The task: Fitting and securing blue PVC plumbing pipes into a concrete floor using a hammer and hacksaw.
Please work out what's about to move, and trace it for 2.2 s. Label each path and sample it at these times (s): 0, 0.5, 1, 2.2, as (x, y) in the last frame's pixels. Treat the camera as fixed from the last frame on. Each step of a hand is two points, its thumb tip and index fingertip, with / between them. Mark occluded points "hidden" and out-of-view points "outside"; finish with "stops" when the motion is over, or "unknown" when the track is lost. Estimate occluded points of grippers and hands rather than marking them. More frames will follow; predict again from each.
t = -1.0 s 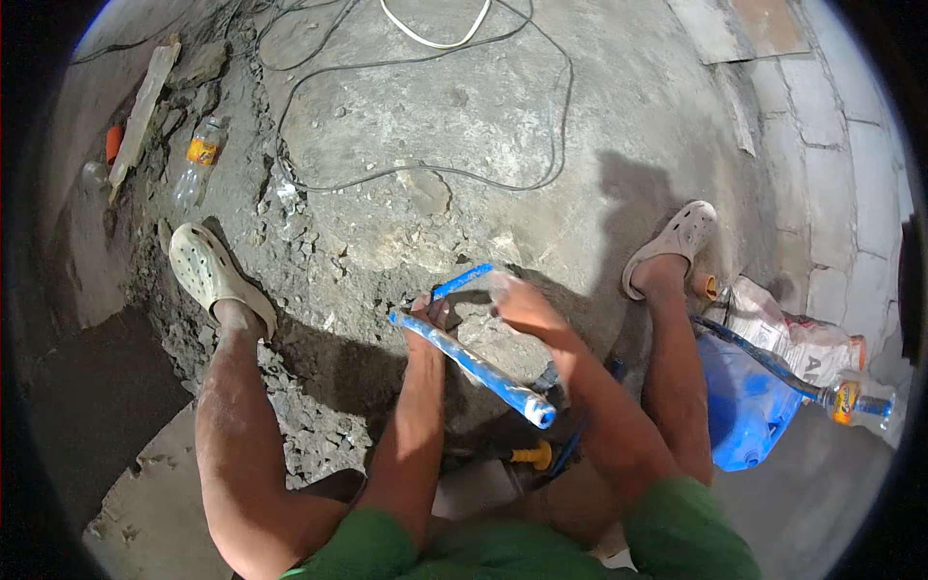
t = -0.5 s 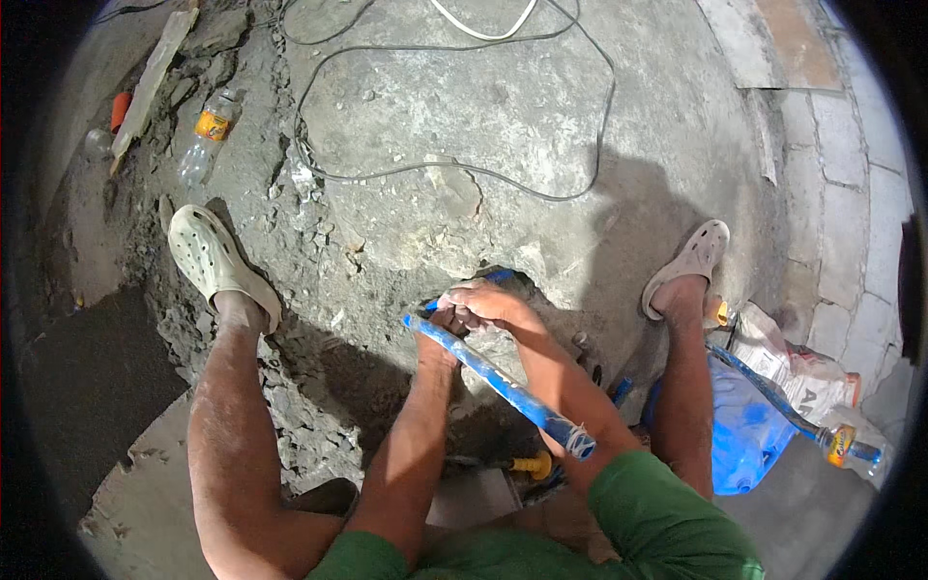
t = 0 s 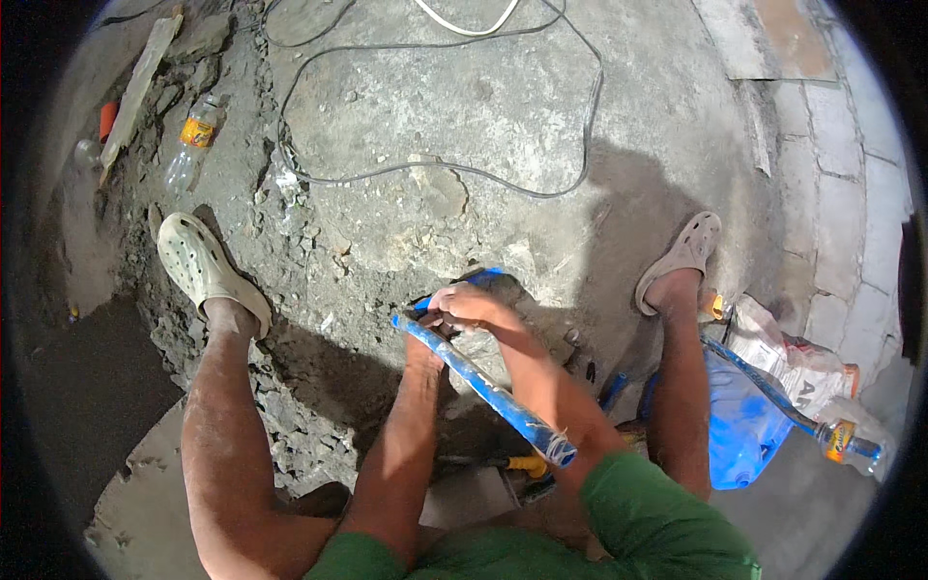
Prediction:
blue L-shaped PVC pipe assembly: (452, 357) (440, 356) (421, 356) (411, 447)
left hand: (431, 311)/(433, 304) (425, 307)/(428, 297) (436, 304)/(428, 302) (113, 417)/(113, 378)
right hand: (438, 300)/(432, 305) (553, 358)/(554, 368) (534, 353)/(530, 355) (714, 467)/(712, 454)

